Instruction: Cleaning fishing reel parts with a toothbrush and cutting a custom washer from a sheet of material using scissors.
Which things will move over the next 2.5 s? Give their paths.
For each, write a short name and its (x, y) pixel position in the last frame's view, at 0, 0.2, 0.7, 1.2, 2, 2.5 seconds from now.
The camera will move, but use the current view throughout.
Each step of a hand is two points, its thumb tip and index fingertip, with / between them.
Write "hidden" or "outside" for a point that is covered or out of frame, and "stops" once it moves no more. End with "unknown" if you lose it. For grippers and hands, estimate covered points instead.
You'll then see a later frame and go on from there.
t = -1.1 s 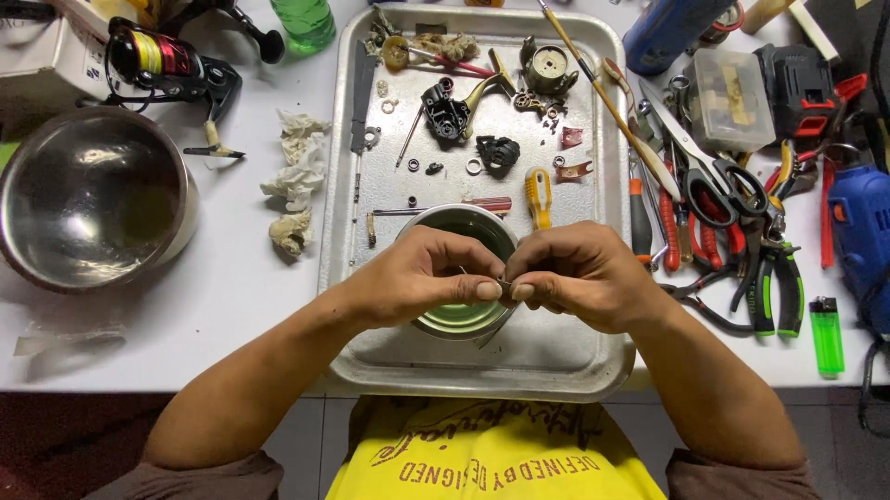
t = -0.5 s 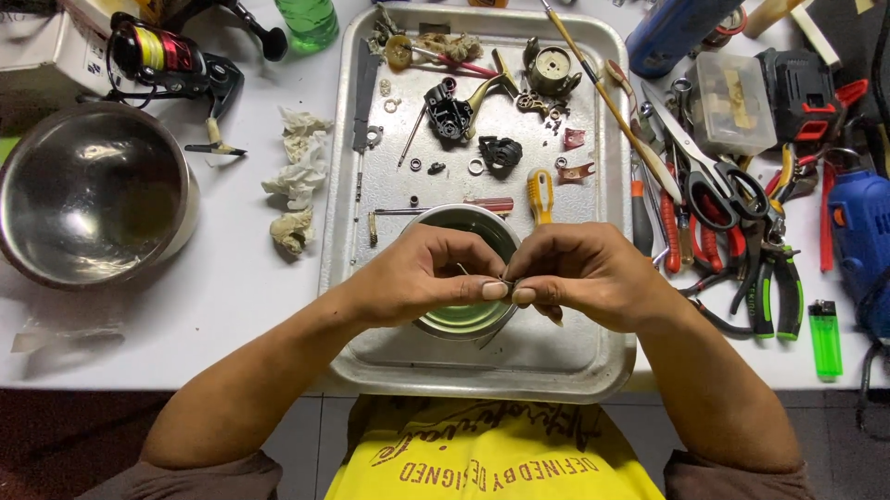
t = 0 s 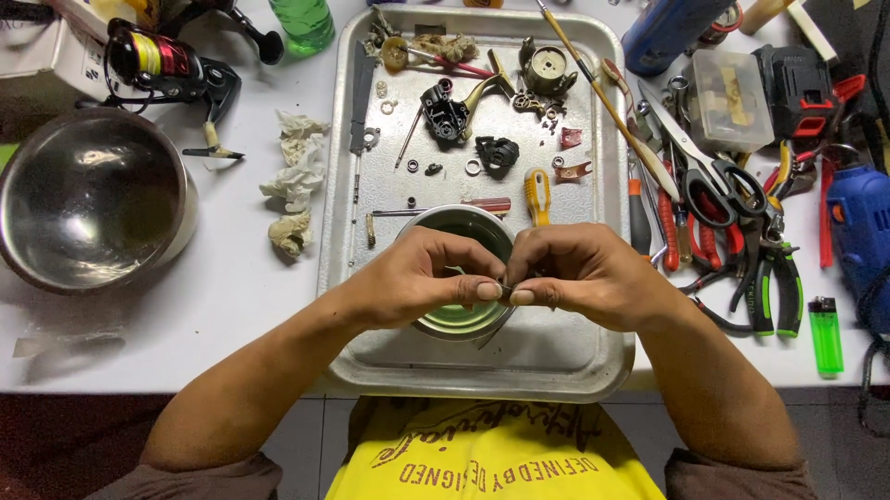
right hand: (510, 293)/(504, 289) (515, 293)/(508, 289) (506, 292)/(508, 287) (506, 300)/(510, 289) (541, 256)/(526, 246) (521, 284)/(511, 262)

